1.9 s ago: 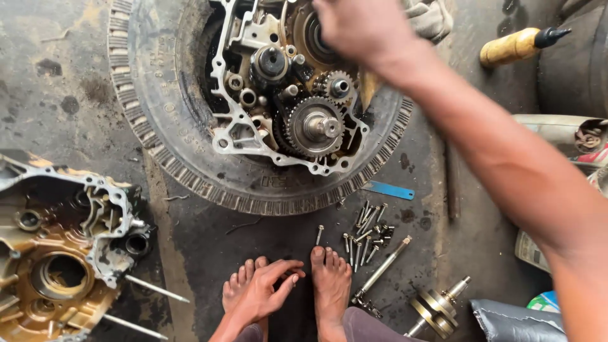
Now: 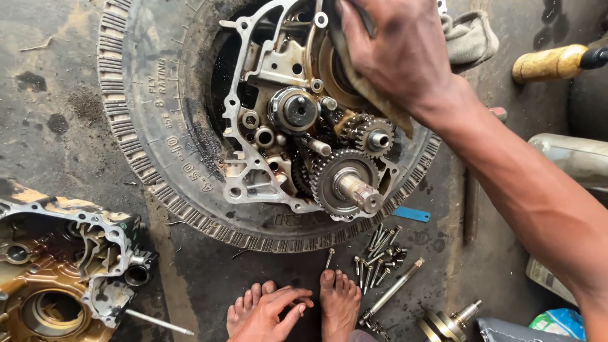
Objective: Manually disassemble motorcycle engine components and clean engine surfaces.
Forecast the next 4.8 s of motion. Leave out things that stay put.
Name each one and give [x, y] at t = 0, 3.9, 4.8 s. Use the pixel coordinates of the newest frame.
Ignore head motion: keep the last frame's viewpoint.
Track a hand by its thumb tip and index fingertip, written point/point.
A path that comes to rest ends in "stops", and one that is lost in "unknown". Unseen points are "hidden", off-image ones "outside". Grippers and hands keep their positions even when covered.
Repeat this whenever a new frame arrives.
stained grey, yellow and teal rag: [380, 85] [338, 67] [332, 20]
right hand: [350, 8]/outside [315, 77]/[275, 59] [229, 166]/[264, 117]

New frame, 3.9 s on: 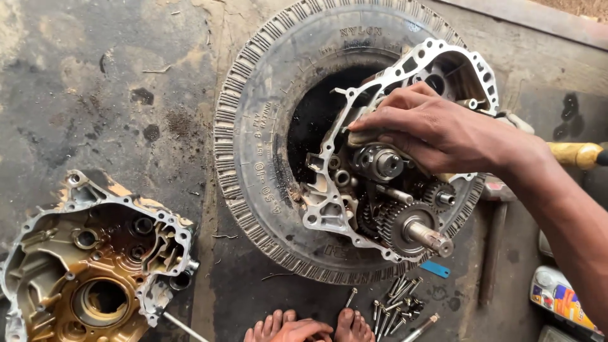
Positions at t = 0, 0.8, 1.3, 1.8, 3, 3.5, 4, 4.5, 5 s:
stained grey, yellow and teal rag: [404, 144] [421, 122] [475, 102] outside [460, 339] [315, 239] [322, 175] [314, 167] [318, 159]
right hand: [383, 147]/[355, 128] [318, 205]/[340, 170] [342, 315]/[349, 304] outside [541, 256]/[522, 255] [434, 290]/[429, 278] [411, 284]/[406, 274] [426, 286]/[422, 272] [424, 308]/[419, 297]

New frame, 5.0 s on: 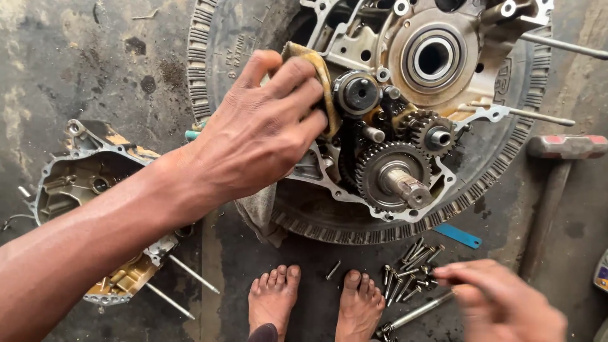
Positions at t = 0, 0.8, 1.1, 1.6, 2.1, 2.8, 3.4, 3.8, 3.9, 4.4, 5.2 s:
stained grey, yellow and teal rag: [304, 85] [343, 90] [339, 81] [311, 107] [302, 99] [309, 92] [312, 81] [308, 78] [308, 73] [316, 78] [313, 86]
blue hacksaw blade: [456, 235] [456, 235] [471, 237] [492, 251] [412, 285] [351, 176] [345, 158] [328, 152] [328, 153] [330, 152] [329, 169]
left hand: [305, 128]/[311, 119] [321, 152]/[354, 132] [325, 134]/[349, 116] [331, 128]/[339, 107] [319, 135]/[328, 122] [321, 130]/[324, 122] [326, 131]/[335, 102] [317, 109]/[322, 99] [315, 105]/[322, 89] [318, 109]/[313, 104] [313, 118]/[323, 95]
right hand: [453, 280]/[447, 266] [296, 249]/[343, 181] [491, 247]/[496, 241] [493, 257]/[503, 251] outside [345, 215]/[343, 203] [350, 204]/[345, 183] [327, 205]/[324, 172] [326, 212]/[321, 168] [332, 201]/[326, 162] [327, 231]/[319, 168]

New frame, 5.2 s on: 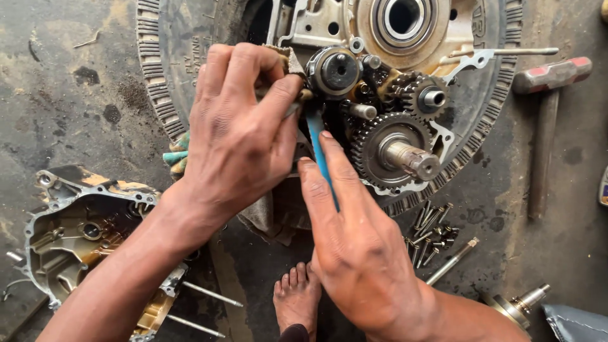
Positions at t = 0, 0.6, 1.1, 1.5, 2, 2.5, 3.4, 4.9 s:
stained grey, yellow and teal rag: [280, 71] [275, 66] [284, 75] [283, 78] [289, 79] [287, 91] [253, 192] [274, 196]
blue hacksaw blade: [321, 154] [307, 132] [321, 164] [323, 166] [322, 154] [324, 153] [324, 155] [370, 256]
left hand: [290, 106]/[294, 79] [280, 93]/[275, 80] [297, 113]/[292, 88] [290, 107]/[282, 96] [298, 110]/[291, 91] [291, 112]/[289, 91] [283, 101]/[297, 83] [287, 101]/[294, 78]
right hand: [335, 220]/[310, 159] [317, 181]/[308, 146] [331, 213]/[321, 178] [335, 212]/[324, 175] [329, 196]/[318, 157] [332, 192]/[321, 159] [329, 185]/[327, 148] [402, 298]/[401, 271]

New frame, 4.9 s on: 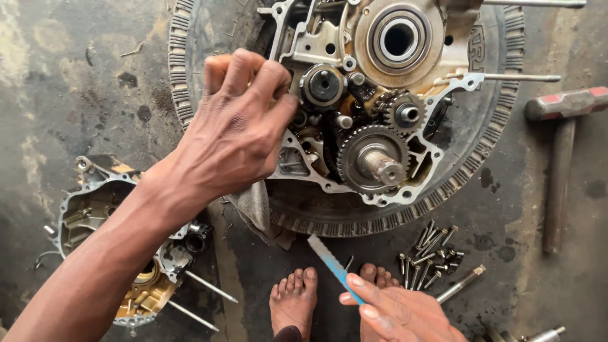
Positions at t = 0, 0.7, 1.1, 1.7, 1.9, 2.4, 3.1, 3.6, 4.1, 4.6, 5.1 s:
stained grey, yellow and teal rag: [255, 204] [200, 161] [249, 127] [257, 138] [256, 139] [210, 148] [230, 166] [225, 157] [209, 161] [228, 162] [233, 163]
blue hacksaw blade: [342, 276] [377, 258] [368, 258] [300, 170] [312, 179] [275, 162] [330, 200] [307, 176] [320, 162] [337, 169] [363, 185]
left hand: [277, 120]/[285, 100] [178, 153]/[174, 137] [303, 167]/[293, 135] [266, 174]/[257, 152] [274, 174]/[270, 142] [278, 170]/[277, 145] [286, 204]/[286, 178] [288, 191]/[274, 147] [289, 178]/[285, 150] [306, 198]/[299, 161] [314, 197]/[302, 166]
right hand: [369, 323]/[367, 295] [407, 310]/[404, 278] [406, 306]/[397, 277] [316, 213]/[310, 188] [324, 214]/[323, 184] [299, 195]/[288, 170] [342, 262]/[335, 228] [330, 229]/[323, 193] [385, 238]/[333, 178] [371, 199]/[342, 191] [376, 202]/[365, 185]

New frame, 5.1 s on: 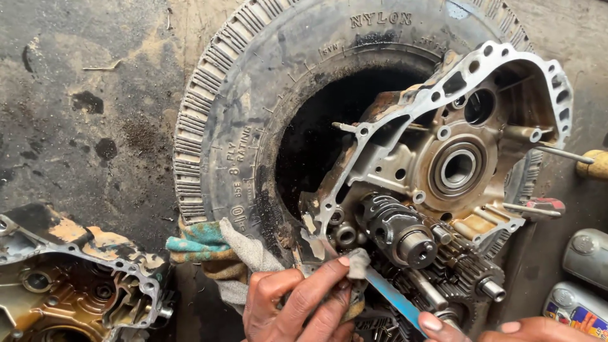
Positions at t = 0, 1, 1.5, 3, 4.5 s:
stained grey, yellow and teal rag: [245, 261] [243, 260] [241, 262] [247, 270] [249, 283]
blue hacksaw blade: [399, 304] [380, 286] [391, 294] [373, 288] [380, 297]
left hand: [346, 313]/[344, 286] [349, 305]/[344, 295] [346, 307]/[348, 297] [353, 320]/[360, 307] [364, 334]/[374, 323]
right hand: [413, 325]/[406, 309] [415, 317]/[412, 305] [443, 322]/[441, 310] [406, 329]/[407, 314] [424, 340]/[415, 320]

